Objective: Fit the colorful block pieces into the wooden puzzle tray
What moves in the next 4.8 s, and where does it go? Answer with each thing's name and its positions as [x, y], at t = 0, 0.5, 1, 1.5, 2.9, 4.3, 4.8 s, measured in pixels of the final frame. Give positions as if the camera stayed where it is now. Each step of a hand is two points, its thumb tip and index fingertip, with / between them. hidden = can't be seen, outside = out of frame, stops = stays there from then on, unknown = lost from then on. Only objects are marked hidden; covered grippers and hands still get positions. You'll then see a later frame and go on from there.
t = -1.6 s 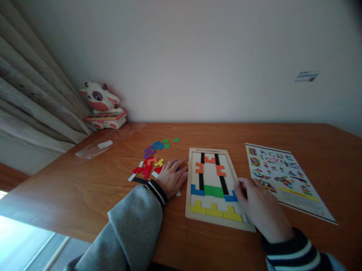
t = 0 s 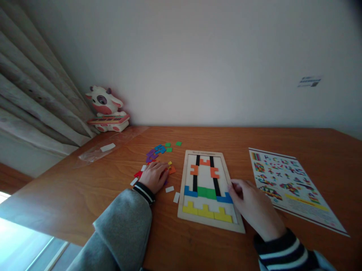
yellow T-shaped block: [170, 163] [169, 160] [168, 162] [178, 162] [232, 206] [231, 212] [231, 212]
left hand: [169, 170]/[170, 166] [170, 164]/[168, 157] [171, 162]/[170, 158] [175, 160]/[179, 158] [224, 230]/[226, 223] [204, 201]/[209, 194] [193, 198]/[199, 192]
right hand: [231, 186]/[230, 186] [239, 183]/[238, 180] [236, 182]/[236, 180] [231, 185]/[229, 181] [230, 206]/[225, 205] [228, 190]/[234, 195] [229, 194]/[233, 195]

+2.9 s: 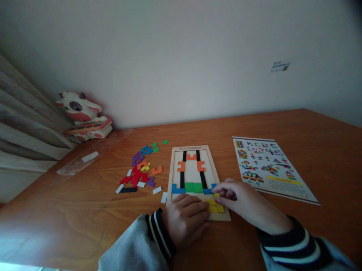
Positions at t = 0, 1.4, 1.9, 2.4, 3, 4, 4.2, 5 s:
yellow T-shaped block: [145, 167] [145, 167] [145, 167] [145, 167] [145, 167] hidden hidden [161, 173]
left hand: [209, 223]/[212, 215] [189, 198]/[193, 190] [178, 196]/[185, 189] [181, 199]/[186, 194] [148, 171]/[147, 169] [144, 167]/[147, 165] [144, 169]/[148, 165] [160, 176]/[166, 171]
right hand: [216, 198]/[212, 197] [214, 182]/[220, 186] [215, 186]/[219, 186] [214, 181]/[218, 182] [211, 171]/[214, 170] [195, 182]/[193, 178] [182, 193]/[176, 186] [179, 193]/[170, 185]

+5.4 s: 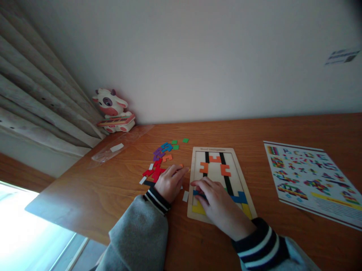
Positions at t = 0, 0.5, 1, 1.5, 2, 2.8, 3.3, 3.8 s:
yellow T-shaped block: [190, 177] [198, 186] [209, 197] [210, 193] [211, 196] [196, 192] [196, 191] hidden
blue L-shaped block: [197, 192] [219, 176] [236, 180] [237, 179] [237, 178] [238, 178] [239, 177] [265, 185]
left hand: [182, 173]/[188, 169] [187, 180]/[194, 176] [204, 199]/[211, 196] [204, 195]/[210, 189] [205, 198]/[213, 197] [191, 193]/[200, 194] [194, 192]/[199, 191] [194, 192]/[199, 191]
right hand: [200, 195]/[191, 187] [220, 179]/[215, 174] [238, 183]/[231, 176] [237, 182]/[232, 172] [237, 182]/[233, 172] [237, 182]/[233, 173] [240, 181]/[234, 171] [260, 184]/[260, 180]

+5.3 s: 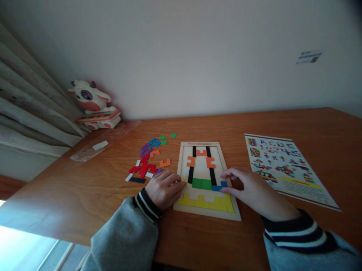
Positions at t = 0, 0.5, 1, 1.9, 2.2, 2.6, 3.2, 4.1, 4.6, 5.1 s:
yellow T-shaped block: hidden hidden hidden hidden hidden hidden hidden [190, 187] [192, 187] [200, 193]
blue L-shaped block: [221, 187] [221, 183] [224, 169] [217, 183] [213, 192] [213, 195] stops
left hand: [181, 186]/[186, 185] [181, 186]/[186, 185] [181, 186]/[186, 185] [180, 186]/[186, 185] [181, 186]/[186, 185] [181, 186]/[186, 185] [181, 186]/[186, 185] [184, 189]/[189, 187] [187, 190]/[193, 188] [191, 193]/[199, 191]
right hand: [223, 188]/[222, 179] [221, 186]/[221, 182] [224, 172]/[220, 161] [218, 179]/[213, 175] [212, 188]/[208, 188] [212, 190]/[214, 191] [216, 184]/[203, 177] [216, 181]/[206, 177] [216, 182]/[206, 179] [203, 189]/[196, 188]

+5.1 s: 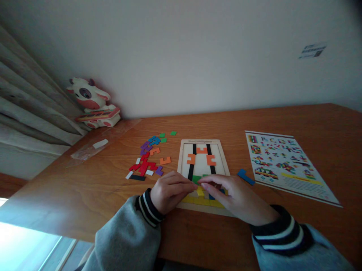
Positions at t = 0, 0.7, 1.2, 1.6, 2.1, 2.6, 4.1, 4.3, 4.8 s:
yellow T-shaped block: [200, 190] [210, 169] [214, 170] [210, 177] [200, 183] [186, 180] [182, 188] [182, 188] hidden
left hand: [191, 190]/[199, 188] [189, 185]/[197, 180] [196, 199]/[200, 185] [198, 202]/[201, 186] [184, 182]/[193, 174] [183, 180]/[183, 174] [182, 209]/[185, 194] [184, 209]/[186, 192] [195, 204]/[194, 180]
right hand: [203, 186]/[196, 185] [215, 173]/[210, 161] [217, 171]/[213, 160] [212, 177]/[208, 171] [201, 182]/[197, 176] [189, 177]/[187, 174] [206, 172]/[203, 170] [209, 176]/[205, 175] [216, 177]/[210, 175]

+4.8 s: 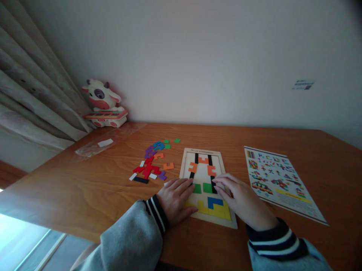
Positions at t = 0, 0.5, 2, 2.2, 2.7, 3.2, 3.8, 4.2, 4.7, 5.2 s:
green square block: [197, 188] [199, 189] [210, 184] [214, 181] [215, 178] [215, 178] [217, 180] [220, 177] [240, 180] [241, 184]
green square block: [208, 187] [207, 187] [213, 170] [214, 168] [218, 165] [218, 163] [216, 169] [218, 174] [237, 173] [235, 174]
long black bar block: [192, 177] [192, 177] [200, 181] [205, 180] [205, 175] [205, 174] [206, 177] [206, 177] [206, 177] [205, 180]
long black bar block: [214, 184] [215, 185] [213, 179] [214, 175] [215, 172] [216, 172] [217, 175] [213, 175] [233, 184] hidden
orange U-shaped block: [212, 171] [212, 171] [205, 169] [205, 168] [205, 165] stops
left hand: [197, 210]/[196, 187] [200, 212]/[201, 192] [200, 204]/[200, 191] [200, 203]/[199, 190] [191, 194]/[196, 185] [195, 198]/[196, 186] [194, 195]/[195, 186] [186, 189]/[191, 183] [186, 189]/[191, 185] [187, 192]/[191, 186]
right hand: [218, 187]/[212, 184] [209, 190]/[207, 185] [208, 186]/[208, 174] [212, 184]/[210, 172] [211, 179]/[213, 167] [209, 178]/[212, 167] [210, 180]/[212, 169] [218, 178]/[216, 173] [231, 175]/[232, 171] [209, 184]/[208, 181]

